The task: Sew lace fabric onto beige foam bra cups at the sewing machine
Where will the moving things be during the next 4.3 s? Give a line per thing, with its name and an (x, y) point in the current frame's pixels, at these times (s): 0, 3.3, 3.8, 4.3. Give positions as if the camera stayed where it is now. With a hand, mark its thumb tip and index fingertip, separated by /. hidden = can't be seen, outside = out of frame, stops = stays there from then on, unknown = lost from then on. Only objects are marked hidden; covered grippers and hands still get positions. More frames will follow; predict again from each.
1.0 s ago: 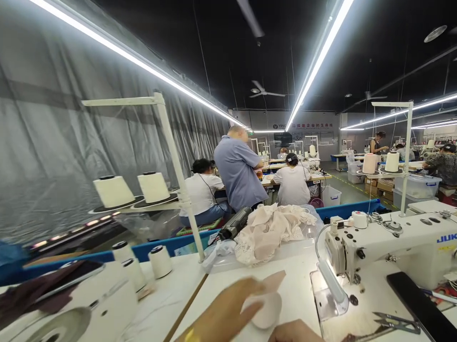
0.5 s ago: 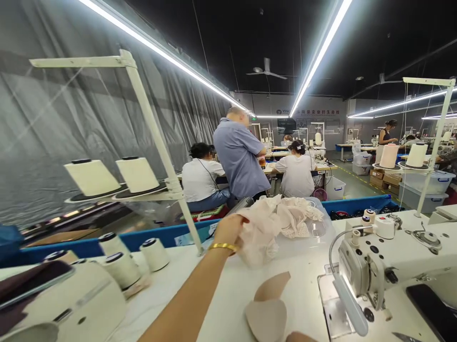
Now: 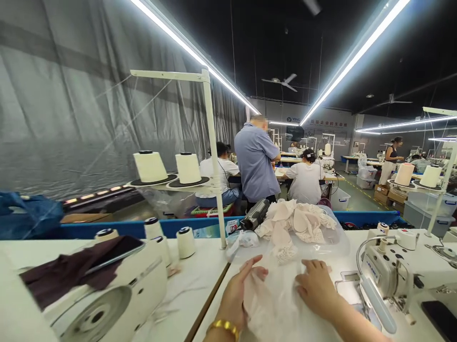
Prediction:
bunch of beige lace bra pieces: (275, 296) (251, 274) (257, 281) (252, 274)
right hand: (294, 284)/(290, 284) (289, 223)/(291, 217) (273, 239)/(276, 236) (273, 230)/(272, 230)

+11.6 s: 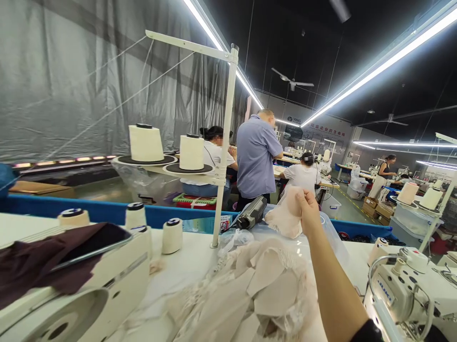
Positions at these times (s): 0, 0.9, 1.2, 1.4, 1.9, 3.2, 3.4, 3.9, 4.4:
beige lace bra piece with foam cups: (287, 213) outside outside outside outside outside outside outside outside
right hand: (297, 191)/(294, 190) outside outside outside outside outside outside outside outside

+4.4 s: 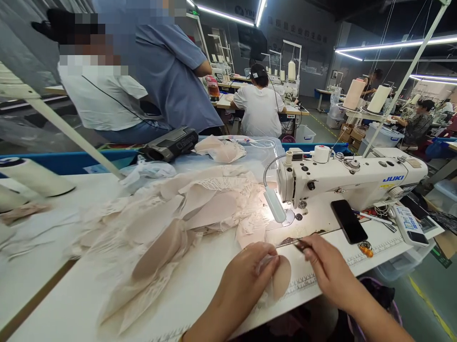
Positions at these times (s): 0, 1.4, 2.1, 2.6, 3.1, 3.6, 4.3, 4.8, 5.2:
small dark thread snips: (298, 244) (286, 259) (286, 258) (285, 258) (285, 259) (300, 260) (286, 260) (290, 263) (302, 259)
left hand: (274, 256)/(275, 260) (277, 258)/(278, 263) (276, 258)/(278, 262) (276, 258)/(278, 262) (277, 259)/(280, 262) (274, 261)/(275, 267) (274, 262)/(277, 267) (276, 262)/(279, 267) (271, 274)/(269, 252)
right hand: (306, 250)/(298, 249) (288, 263)/(284, 266) (288, 264)/(283, 260) (287, 263)/(283, 256) (290, 264)/(283, 262) (286, 264)/(295, 268) (287, 266)/(283, 263) (286, 267)/(283, 265) (286, 258)/(294, 273)

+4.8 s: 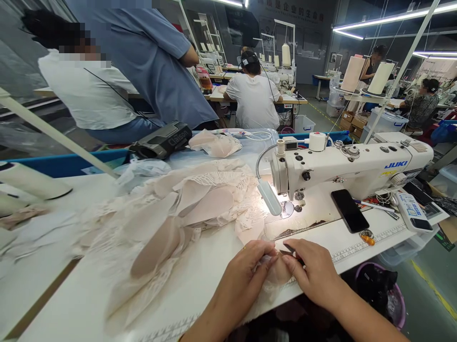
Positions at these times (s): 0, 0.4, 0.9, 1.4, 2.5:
beige lace bra piece with foam cups: (272, 266) (273, 261) (260, 264) (258, 266) (255, 268)
small dark thread snips: (289, 254) (300, 250) (282, 248) stops
left hand: (274, 254)/(278, 258) (269, 265)/(267, 245) (265, 254)/(264, 256) (262, 252)/(260, 258) (256, 250)/(253, 262)
right hand: (285, 258)/(282, 256) (283, 250)/(294, 263) (274, 252)/(271, 251) (275, 244)/(273, 244) (271, 261)/(273, 245)

